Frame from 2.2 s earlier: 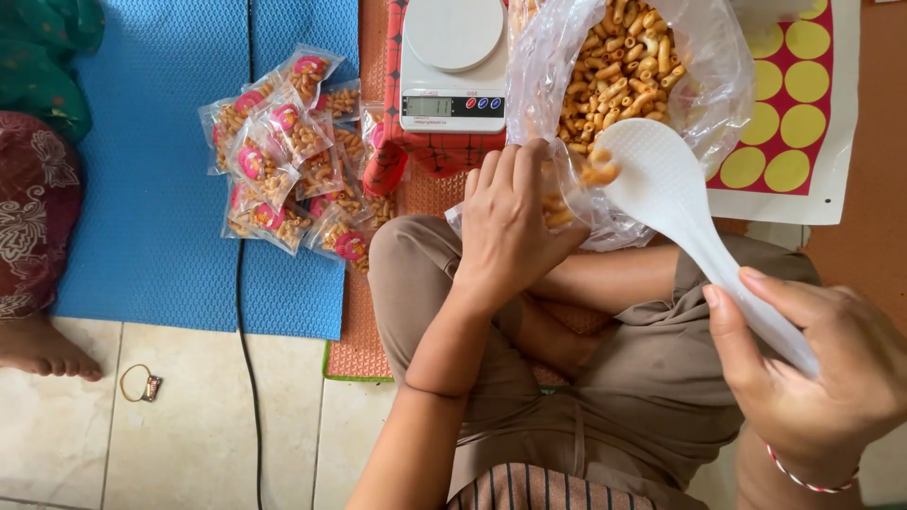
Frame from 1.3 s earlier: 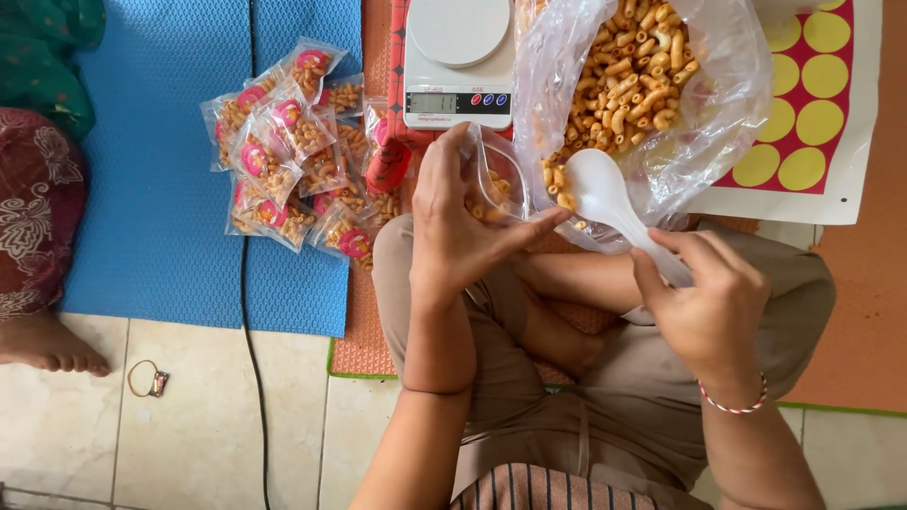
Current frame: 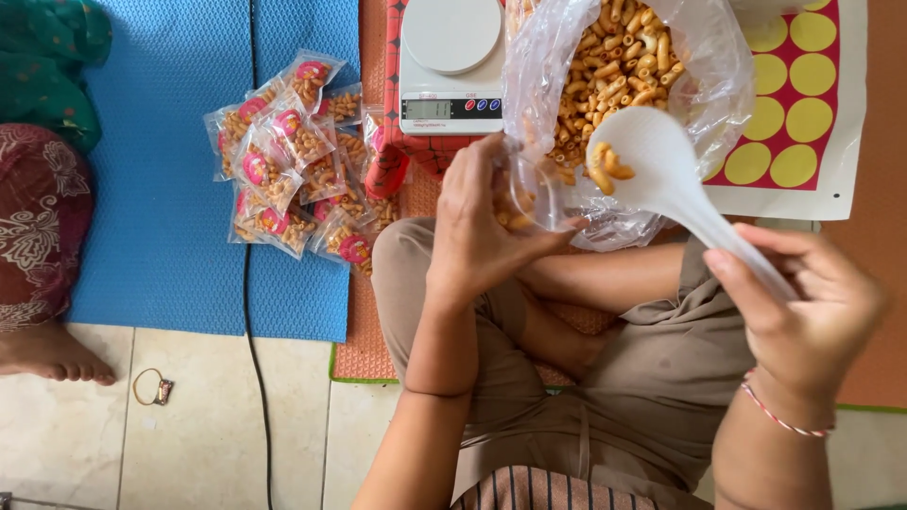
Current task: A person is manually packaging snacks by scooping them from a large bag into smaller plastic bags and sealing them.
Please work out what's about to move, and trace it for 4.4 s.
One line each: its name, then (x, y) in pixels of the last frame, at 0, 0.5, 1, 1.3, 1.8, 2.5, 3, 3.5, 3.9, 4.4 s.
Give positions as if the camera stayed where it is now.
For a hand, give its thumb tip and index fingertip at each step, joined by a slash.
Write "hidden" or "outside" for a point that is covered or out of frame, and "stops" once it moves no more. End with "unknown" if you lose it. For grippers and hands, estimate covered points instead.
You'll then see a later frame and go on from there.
white plastic rice spoon: (692, 207) (694, 222) (605, 206) (616, 216) (649, 212) (652, 221) (626, 168) (667, 130) (682, 125) (638, 147)
small clear snack pouch with pink label: (522, 195) (565, 202) (489, 183) (497, 183) (515, 188) (565, 199) (564, 227) (584, 249) (588, 243) (573, 251)
left hand: (577, 222)/(509, 137) (605, 243)/(552, 146) (547, 189)/(474, 132) (552, 196)/(484, 132) (564, 208)/(500, 134) (606, 230)/(549, 149) (616, 284)/(587, 182) (594, 307)/(639, 205) (571, 312)/(628, 233) (555, 336)/(627, 231)
right hand: (723, 259)/(743, 234) (717, 281)/(762, 283) (621, 239)/(624, 219) (633, 253)/(651, 229) (675, 248)/(697, 226) (700, 287)/(712, 289) (645, 213)/(656, 171) (600, 283)/(597, 262) (630, 274)/(631, 268) (605, 272)/(599, 261)

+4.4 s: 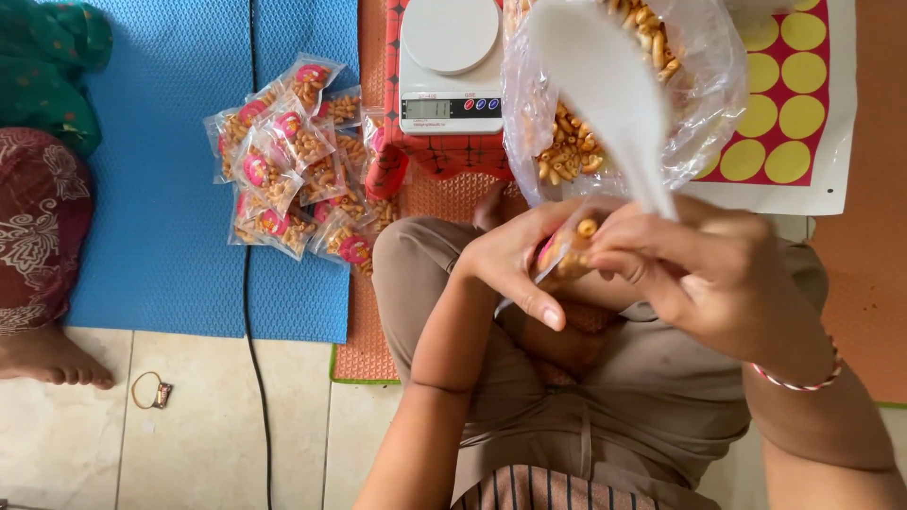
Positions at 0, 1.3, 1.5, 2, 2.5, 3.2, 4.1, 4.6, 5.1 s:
white plastic rice spoon: (632, 142) (608, 208) (611, 206) (697, 186) (697, 194) (700, 187) (567, 165) stops
small clear snack pouch with pink label: (570, 245) (499, 199) (501, 198) (525, 188) (544, 188) (550, 184) (589, 218) (591, 243) (582, 257)
left hand: (553, 331)/(623, 226) (545, 245)/(495, 144) (549, 241)/(496, 146) (574, 213)/(518, 136) (594, 210)/(533, 131) (599, 206)/(535, 124) (641, 241)/(578, 167) (630, 274)/(618, 177) (613, 252)/(617, 218)
right hand: (601, 266)/(595, 255) (636, 234)/(635, 214) (643, 233)/(644, 214) (751, 225)/(752, 207) (750, 227)/(751, 209) (756, 225)/(758, 207) (616, 269)/(624, 200) (638, 247)/(631, 229) (618, 257)/(619, 227)

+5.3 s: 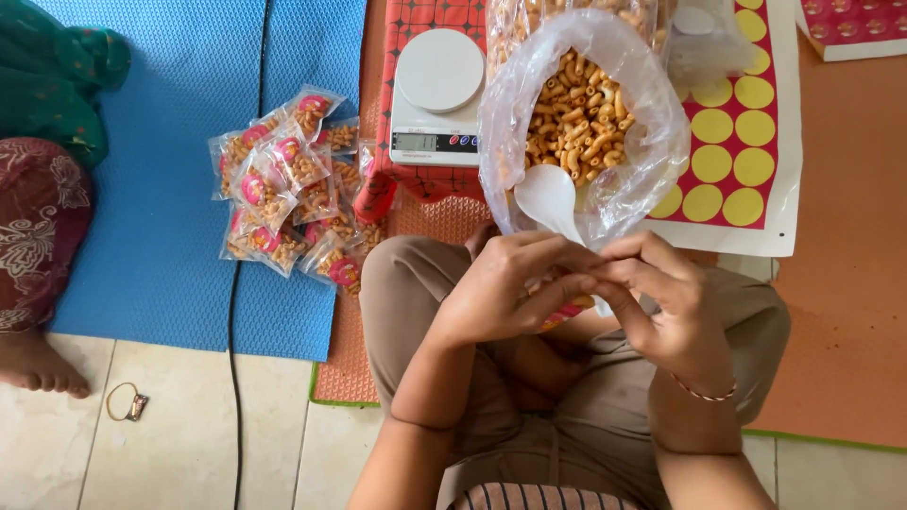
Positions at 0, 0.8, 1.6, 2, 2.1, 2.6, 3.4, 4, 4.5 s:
small clear snack pouch with pink label: (567, 295) (575, 277) (579, 286) (581, 288) (584, 292) (580, 292) (606, 303) (599, 309) (514, 252)
left hand: (593, 284)/(596, 267) (591, 249)/(594, 231) (607, 274)/(607, 264) (603, 275)/(606, 264) (605, 277)/(611, 268) (611, 278)/(614, 267) (601, 291)/(629, 269) (606, 278)/(610, 275) (511, 286)/(521, 226)
right hand: (585, 277)/(584, 277) (618, 251)/(632, 243) (614, 269)/(617, 271) (617, 278)/(619, 274) (617, 277)/(620, 275) (621, 274)/(622, 274) (652, 281)/(653, 281) (636, 283)/(634, 288) (624, 382)/(610, 302)

